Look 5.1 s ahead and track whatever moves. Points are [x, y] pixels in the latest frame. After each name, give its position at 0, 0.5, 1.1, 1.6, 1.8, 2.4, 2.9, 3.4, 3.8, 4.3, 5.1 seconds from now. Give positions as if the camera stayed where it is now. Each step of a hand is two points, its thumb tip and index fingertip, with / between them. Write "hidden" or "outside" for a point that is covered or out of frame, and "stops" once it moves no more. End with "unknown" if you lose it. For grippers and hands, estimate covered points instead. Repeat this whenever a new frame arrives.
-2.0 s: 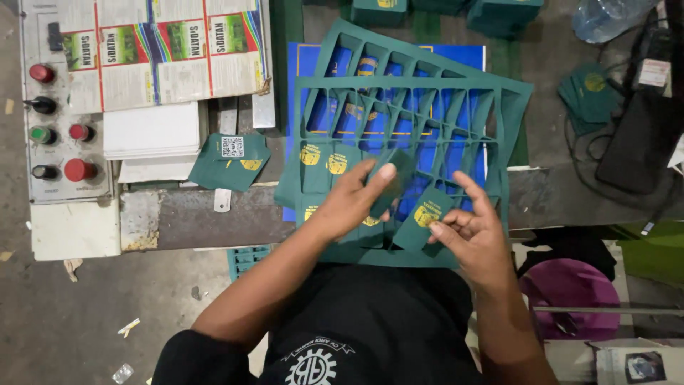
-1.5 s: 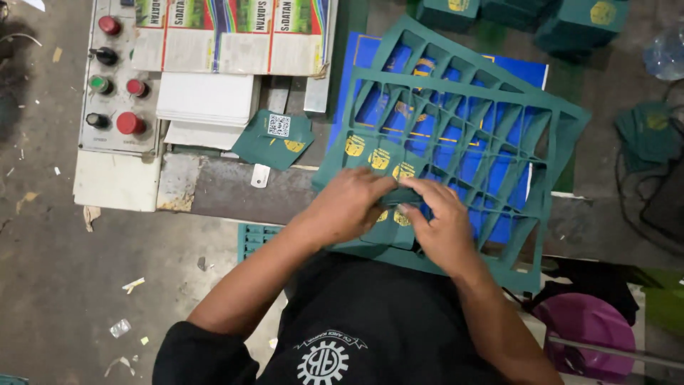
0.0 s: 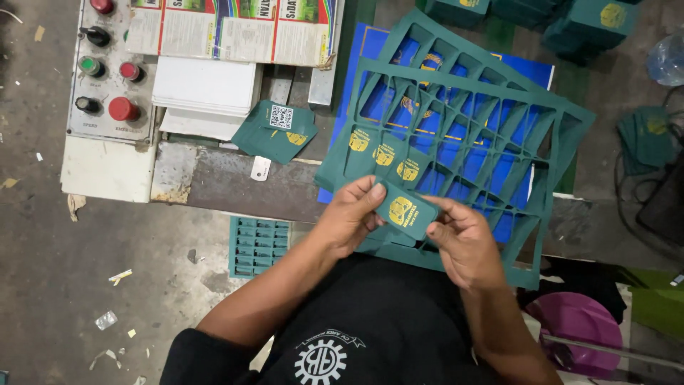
stack of green tags with yellow logo: [406, 211] [414, 233] [411, 238] [406, 232] [405, 231] [401, 232] [405, 231] [396, 203] [394, 198] [402, 189] [412, 183]
left hand: [382, 186]/[391, 190] [382, 203]/[410, 205] [378, 202]/[410, 212] [377, 200]/[409, 206] [376, 199]/[410, 206] [374, 200]/[402, 208] [376, 198]/[411, 202] [383, 211]/[381, 178] [365, 208]/[372, 180] [376, 202]/[367, 160] [404, 196]/[402, 174]
right hand: [428, 226]/[420, 200] [438, 242]/[431, 221] [438, 245]/[426, 225] [441, 234]/[431, 223] [441, 232]/[430, 221] [438, 228]/[424, 221] [439, 228]/[423, 213] [405, 219]/[406, 193] [416, 212]/[414, 181] [431, 202]/[430, 175] [434, 196]/[447, 153]

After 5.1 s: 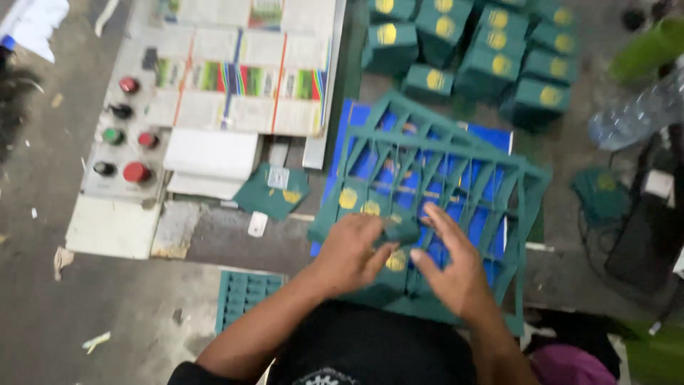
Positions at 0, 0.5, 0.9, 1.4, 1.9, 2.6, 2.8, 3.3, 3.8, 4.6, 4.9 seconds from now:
stack of green tags with yellow logo: [399, 230] [418, 180] [479, 80] [446, 69] [436, 89] [434, 82] stops
stack of green die-cut sheets: [427, 219] [427, 219] [427, 219] [427, 219] [427, 219] [439, 201] [437, 206] [443, 206] [448, 210] [446, 215] [450, 201]
left hand: [393, 243]/[390, 224] [360, 232]/[353, 196] [308, 241]/[297, 219] [301, 246]/[293, 228] [316, 281]/[305, 283] [320, 242]/[313, 225] [323, 233]/[315, 216] [331, 232]/[319, 218] [340, 247]/[327, 233] [403, 231]/[406, 208] [405, 222]/[406, 196]
right hand: [418, 244]/[427, 208] [446, 190]/[455, 168] [502, 92]/[503, 93] [468, 72]/[470, 73] [460, 92]/[478, 90] [393, 306]/[400, 272] [390, 303]/[397, 274] [392, 293]/[402, 267] [406, 299]/[410, 271] [419, 310]/[427, 274] [449, 261]/[454, 241]

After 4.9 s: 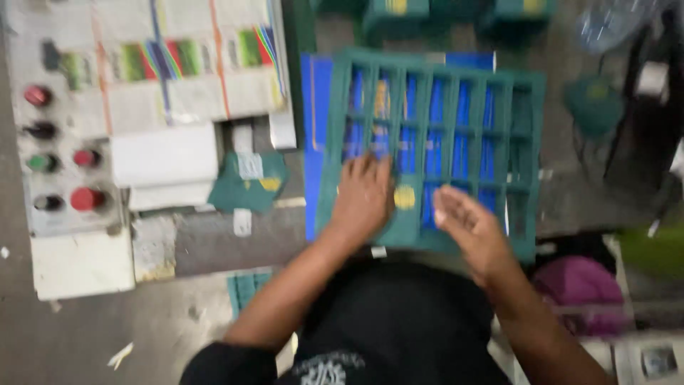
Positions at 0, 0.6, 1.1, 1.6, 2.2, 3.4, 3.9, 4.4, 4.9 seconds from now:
small bunch of green tags with yellow logo: [405, 202] [405, 202] [405, 202] [408, 205] [407, 203] [416, 214] [416, 205] [422, 205] [426, 207]
left hand: [389, 186]/[385, 159] [386, 192]/[382, 173] [391, 189]/[384, 173] [388, 187]/[388, 167] [390, 185]/[387, 169] [394, 193]/[395, 171] [421, 226]/[397, 225] [426, 228]/[398, 226] [430, 224]/[390, 233]
right hand: [442, 217]/[443, 194] [425, 194]/[430, 194] [417, 187]/[416, 192] [417, 198]/[420, 198] [409, 194]/[408, 189] [422, 170]/[407, 200] [426, 169]/[404, 191] [433, 173]/[407, 188] [432, 174]/[407, 180]

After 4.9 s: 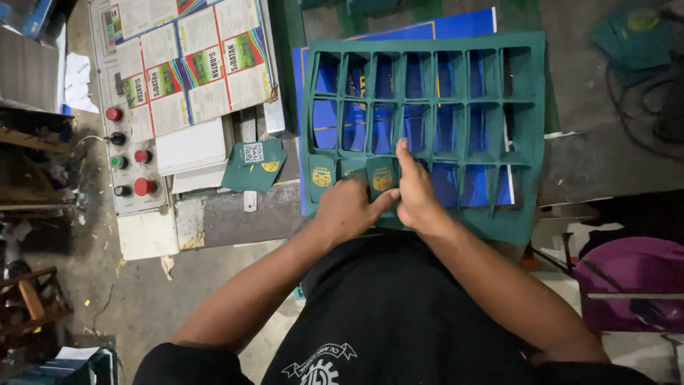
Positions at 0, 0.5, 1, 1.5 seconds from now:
small bunch of green tags with yellow logo: [383, 179] [381, 183] [366, 176] hidden
left hand: [395, 196]/[362, 209] [394, 205]/[362, 214] [369, 184]/[371, 196] [369, 247]/[340, 238]
right hand: [405, 143]/[385, 152] [405, 147]/[389, 165] [400, 152]/[381, 169] [400, 150]/[383, 177]

